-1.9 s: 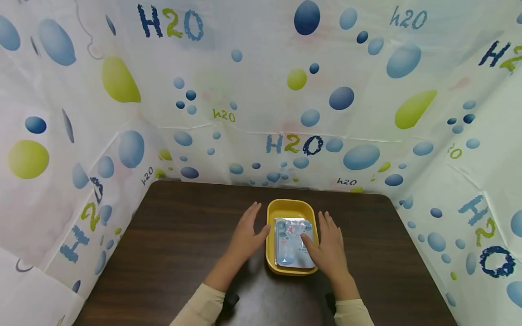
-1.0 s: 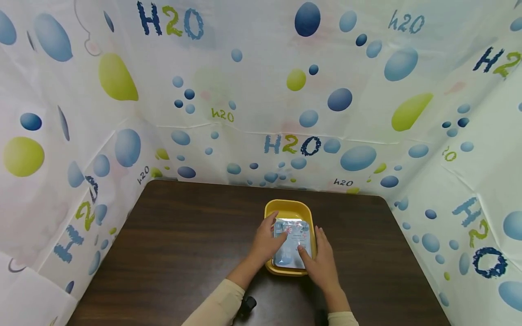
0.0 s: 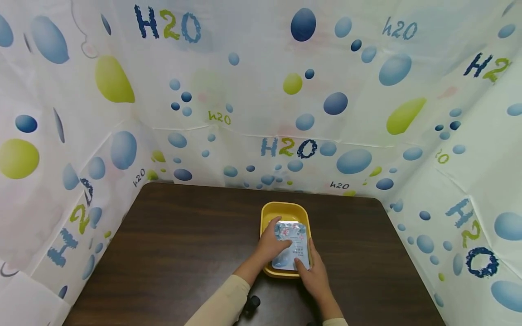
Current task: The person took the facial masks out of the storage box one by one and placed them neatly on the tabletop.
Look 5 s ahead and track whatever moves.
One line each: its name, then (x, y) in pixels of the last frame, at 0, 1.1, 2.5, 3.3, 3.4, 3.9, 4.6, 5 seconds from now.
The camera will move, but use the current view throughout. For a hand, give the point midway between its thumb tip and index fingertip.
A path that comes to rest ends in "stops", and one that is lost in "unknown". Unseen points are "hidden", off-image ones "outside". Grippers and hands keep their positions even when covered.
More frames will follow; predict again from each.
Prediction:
blue floral facial mask packet: (290, 245) (293, 246) (286, 232) (272, 217) (270, 216) (259, 207) (245, 204) (237, 208)
left hand: (280, 228) (286, 236) (273, 225) (257, 212) (256, 211) (245, 202) (230, 197) (223, 201)

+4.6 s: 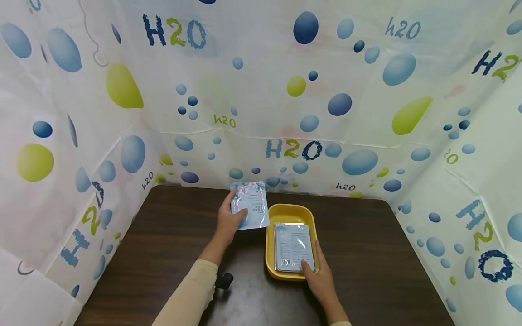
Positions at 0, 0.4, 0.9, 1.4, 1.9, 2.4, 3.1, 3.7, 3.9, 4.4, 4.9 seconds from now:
blue floral facial mask packet: (250, 206) (242, 210) (238, 220) (238, 223) (241, 226) stops
yellow plastic storage box: (292, 242) (292, 242) (291, 241) (291, 239) (290, 237) (290, 232) stops
left hand: (235, 199) (228, 203) (226, 213) (227, 216) (231, 223) (230, 226) (223, 217) (212, 212) (213, 209) (219, 204) (233, 199)
right hand: (303, 250) (304, 250) (304, 249) (304, 246) (303, 244) (302, 239) stops

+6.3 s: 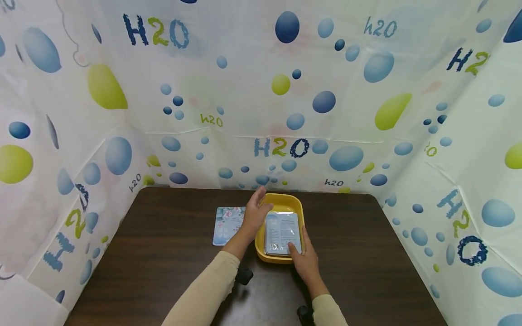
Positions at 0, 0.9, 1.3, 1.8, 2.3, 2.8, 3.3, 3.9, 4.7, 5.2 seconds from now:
plain light blue facial mask packet: (283, 234) (283, 234) (283, 234) (283, 234) (285, 235) (285, 236) (285, 235) (285, 235) (286, 228) (284, 223)
left hand: (262, 195) (269, 208) (269, 211) (273, 215) (280, 223) (277, 223) (273, 217) (280, 222) (278, 218) (274, 213)

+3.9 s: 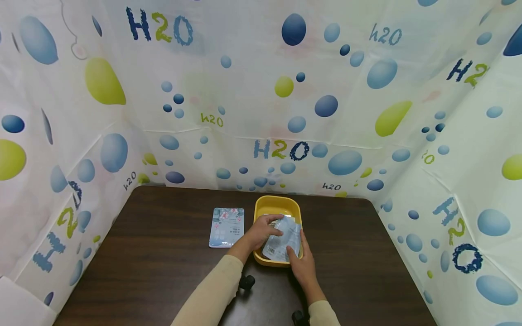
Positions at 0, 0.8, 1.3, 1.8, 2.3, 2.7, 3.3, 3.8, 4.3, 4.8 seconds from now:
plain light blue facial mask packet: (283, 238) (284, 231) (283, 226) (282, 220) (276, 210) (271, 203) (259, 193) (244, 191) (229, 190) (215, 191)
left hand: (278, 225) (277, 221) (273, 215) (269, 211) (263, 201) (257, 193) (245, 185) (229, 182) (215, 182) (200, 182)

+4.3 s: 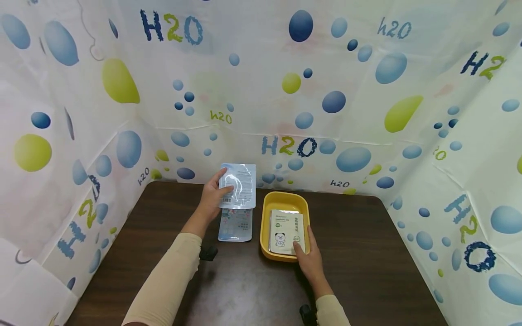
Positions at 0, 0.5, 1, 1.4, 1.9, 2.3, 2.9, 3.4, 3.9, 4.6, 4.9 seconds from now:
plain light blue facial mask packet: (237, 186) (224, 186) (213, 193) (209, 205) (205, 217) stops
left hand: (223, 178) (209, 178) (200, 186) (197, 198) (193, 209) (194, 215) (195, 216) (196, 216) (194, 214) (198, 197) (203, 192)

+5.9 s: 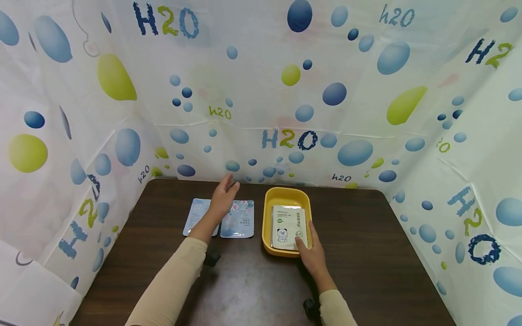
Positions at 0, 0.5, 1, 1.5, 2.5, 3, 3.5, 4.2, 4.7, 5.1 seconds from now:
cream panda facial mask packet: (289, 228) (289, 228) (289, 228) (289, 228) (289, 228) (289, 227) (291, 223) (294, 221) (290, 213) (289, 212)
left hand: (228, 177) (244, 174) (257, 176) (267, 183) (277, 201) (276, 203) (277, 206) (284, 212) (278, 207) (275, 205)

